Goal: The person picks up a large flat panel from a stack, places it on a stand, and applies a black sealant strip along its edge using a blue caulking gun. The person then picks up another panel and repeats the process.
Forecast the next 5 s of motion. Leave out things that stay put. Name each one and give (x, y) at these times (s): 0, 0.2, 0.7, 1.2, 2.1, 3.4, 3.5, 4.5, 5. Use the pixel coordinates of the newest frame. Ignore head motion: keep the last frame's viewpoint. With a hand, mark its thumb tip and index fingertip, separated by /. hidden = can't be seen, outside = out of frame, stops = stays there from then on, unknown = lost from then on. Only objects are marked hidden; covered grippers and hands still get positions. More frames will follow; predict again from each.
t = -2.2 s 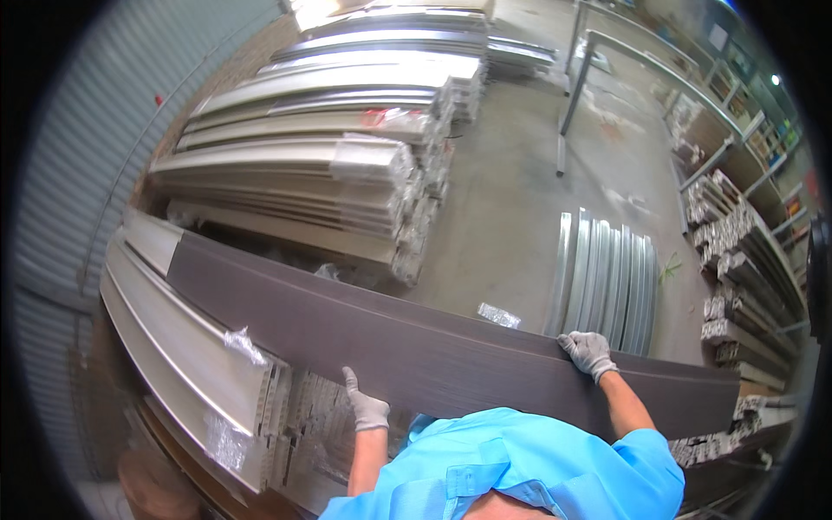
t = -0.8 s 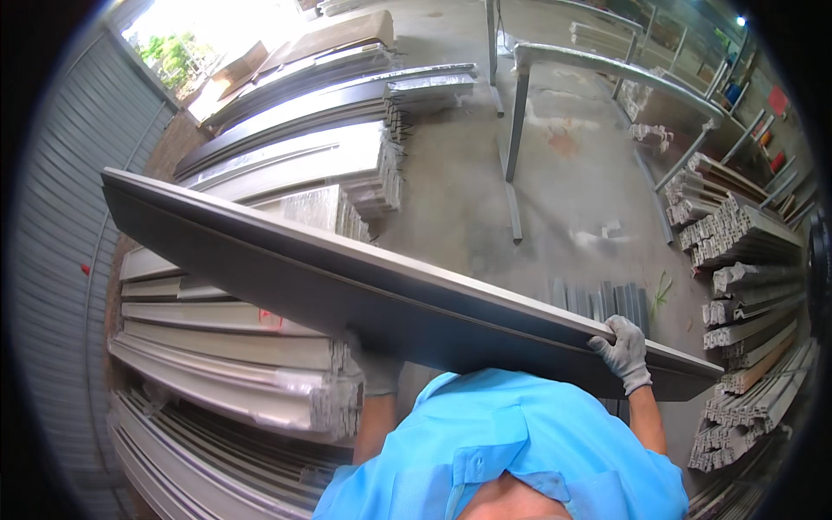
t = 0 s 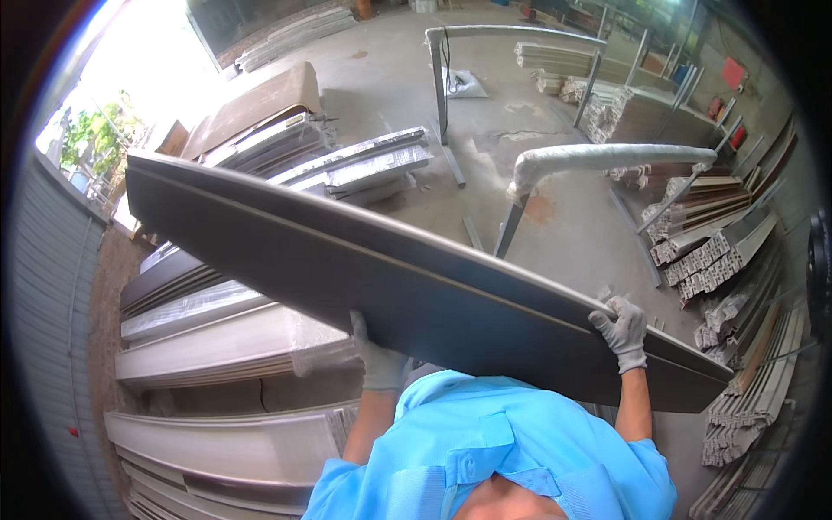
long dark grey-brown panel: (435, 296) (440, 213) (485, 98) (510, 65) (546, 116) hidden hidden hidden hidden
left hand: (356, 314)/(380, 296) (358, 223)/(382, 214) (423, 83)/(443, 86) (476, 40)/(489, 49) (488, 57)/(496, 64) (582, 395)/(575, 389) (586, 410)/(579, 403) outside unknown
right hand: (588, 315)/(611, 312) (591, 240)/(614, 255) (598, 134)/(614, 156) (598, 106)/(610, 127) (579, 101)/(591, 117) outside outside outside unknown

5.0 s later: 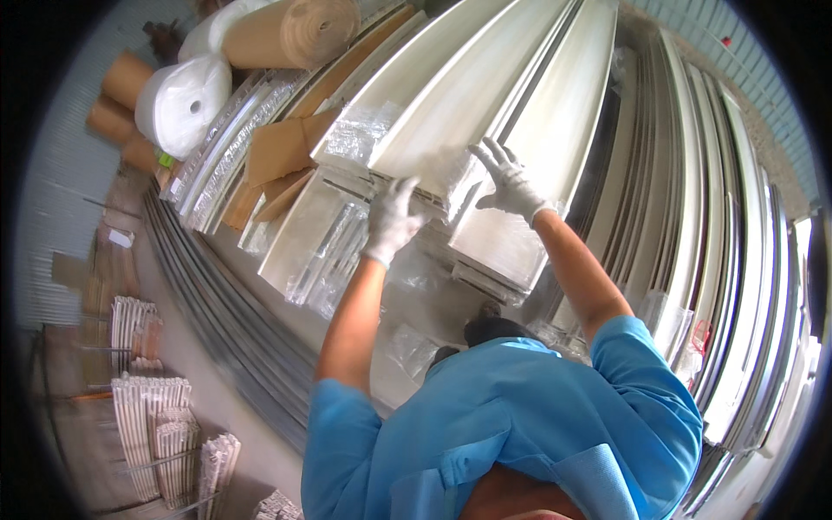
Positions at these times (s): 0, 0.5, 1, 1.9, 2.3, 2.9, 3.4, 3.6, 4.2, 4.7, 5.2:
long panel with cream and dark grey-brown faces: (474, 78) (481, 91) (488, 81) (490, 105) (499, 85) (491, 100) (493, 103) (488, 105) (489, 114) (505, 85) (496, 101)
left hand: (423, 220)/(414, 180) (418, 171)/(411, 155) (398, 160)/(390, 154) (418, 150)/(404, 156) (412, 157)/(404, 160) (407, 157)/(396, 160) (406, 152)/(397, 157) (404, 148)/(397, 154) (398, 154)/(389, 164) (421, 142)/(432, 151) (403, 213)/(408, 221)
right hand: (485, 203)/(471, 146) (498, 236)/(493, 230) (469, 165)/(487, 158) (487, 181)/(507, 196) (488, 178)/(504, 195) (478, 183)/(491, 200) (486, 163)/(493, 183) (482, 150)/(486, 179) (485, 154)/(492, 170) (497, 148)/(490, 156) (479, 214)/(474, 224)

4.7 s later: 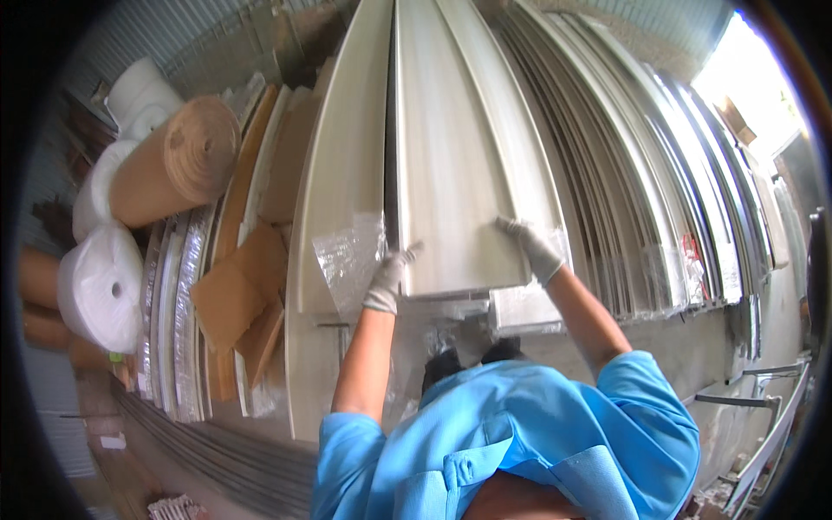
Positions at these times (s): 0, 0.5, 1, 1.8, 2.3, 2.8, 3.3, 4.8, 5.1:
long panel with cream and dark grey-brown faces: (446, 136) (448, 158) (455, 176) (491, 199) (491, 204) (497, 212) (516, 225) (566, 251) (558, 293)
left hand: (415, 243)/(420, 244) (431, 320)/(433, 322) (438, 337)/(443, 339) (477, 357)/(470, 360) (478, 365)/(466, 368) (484, 371)/(466, 367) (547, 379)/(517, 346) (540, 380)/(547, 361) (536, 347)/(536, 345)
right hand: (499, 217)/(490, 226) (506, 285)/(499, 293) (517, 304)/(511, 312) (540, 321)/(529, 327) (533, 321)/(517, 332) (530, 320)/(510, 333) (532, 316)/(508, 328) (584, 369)/(599, 357) (568, 451)/(585, 442)

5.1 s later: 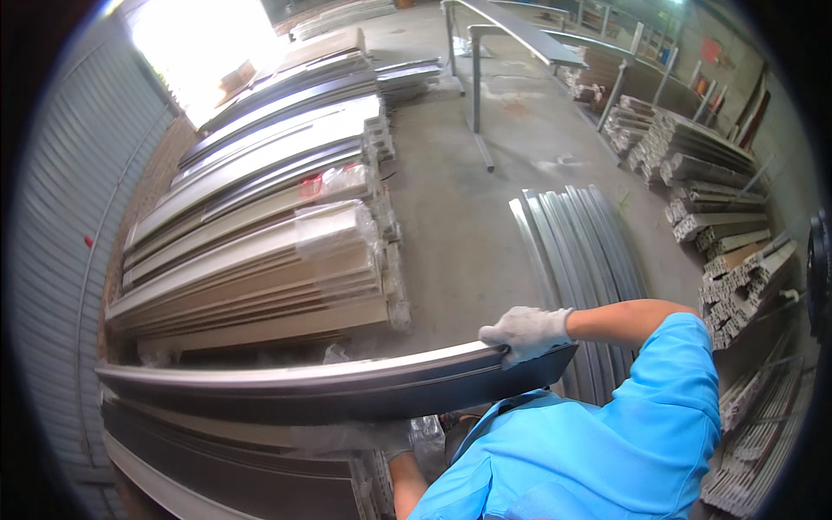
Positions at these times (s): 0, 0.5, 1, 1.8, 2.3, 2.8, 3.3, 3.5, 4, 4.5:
long panel with cream and dark grey-brown faces: (338, 390) (365, 379) (322, 388) (351, 381) (518, 281) (492, 169) outside outside (539, 9) (518, 8)
left hand: (405, 388)/(407, 381) (375, 412)/(387, 367) (364, 394)/(372, 348) (367, 384)/(379, 362) (440, 316)/(455, 312) (418, 205)/(422, 206) outside (456, 0)/(474, 2) outside/(494, 2) outside
right hand: (504, 367)/(494, 345) (645, 300)/(644, 284) (394, 387)/(381, 357) (615, 329)/(611, 315) (654, 259)/(659, 252) (566, 175)/(570, 167) (513, 29)/(532, 13) (589, 41)/(566, 22) (580, 48)/(595, 36) (557, 28)/(577, 24)

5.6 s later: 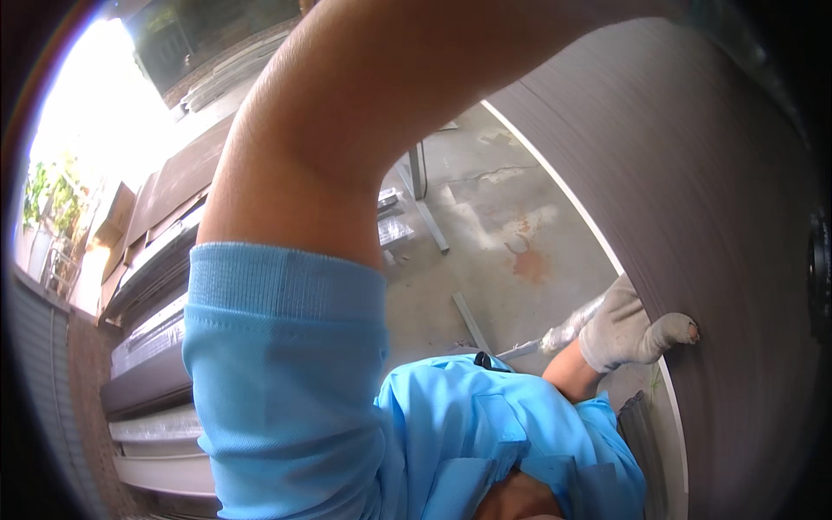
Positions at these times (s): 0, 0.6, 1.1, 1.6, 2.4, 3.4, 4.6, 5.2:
long panel with cream and dark grey-brown faces: (689, 208) (522, 66) (511, 74) (583, 157) (602, 165) (531, 99) stops
black sealant strip: hidden hidden (421, 47) (421, 47) (421, 47) (425, 90) (444, 151) (462, 136)
left hand: (784, 236)/(745, 157) (634, 78)/(620, 76) (591, 105)/(584, 110) (573, 110)/(563, 106) (572, 116)/(557, 115) (440, 98)/(440, 107) (459, 172)/(457, 179) (491, 177)/(493, 186)
right hand: (695, 349)/(706, 280) (570, 168)/(583, 143) (523, 128)/(532, 119) (510, 129)/(517, 129) (529, 119)/(530, 134) (524, 152)/(508, 163) (452, 318)/(451, 322) (552, 344)/(554, 346)

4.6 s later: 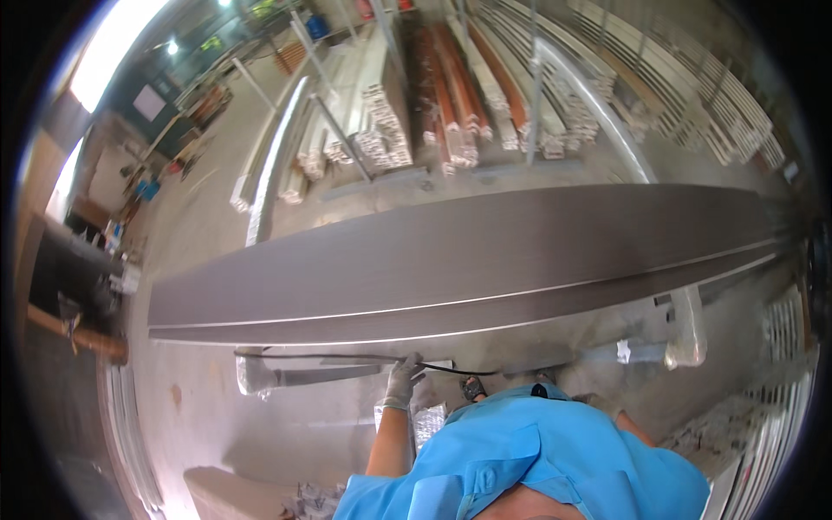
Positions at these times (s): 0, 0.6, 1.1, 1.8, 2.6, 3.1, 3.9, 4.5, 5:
black sealant strip: (370, 357) (386, 351) (405, 373) (416, 388) (609, 366) (721, 320) (759, 299) (743, 262) (747, 260)
blue hand tool: hidden hidden hidden (591, 414) (696, 365) (784, 315) (793, 273) (778, 240) (774, 234)
left hand: (410, 355)/(413, 356) (457, 338)/(464, 335) (495, 354)/(500, 352) (481, 392)/(491, 382) (644, 374)/(647, 363) (722, 319)/(722, 313) (743, 305)/(747, 296) (749, 248)/(750, 246) (750, 246)/(750, 244)
right hand: (575, 417)/(575, 418) (631, 331)/(630, 327) (655, 329)/(651, 321) (617, 421)/(606, 406) (685, 390)/(680, 373) (764, 326)/(763, 321) (783, 280)/(781, 276) (771, 245)/(770, 244) (767, 242)/(767, 240)

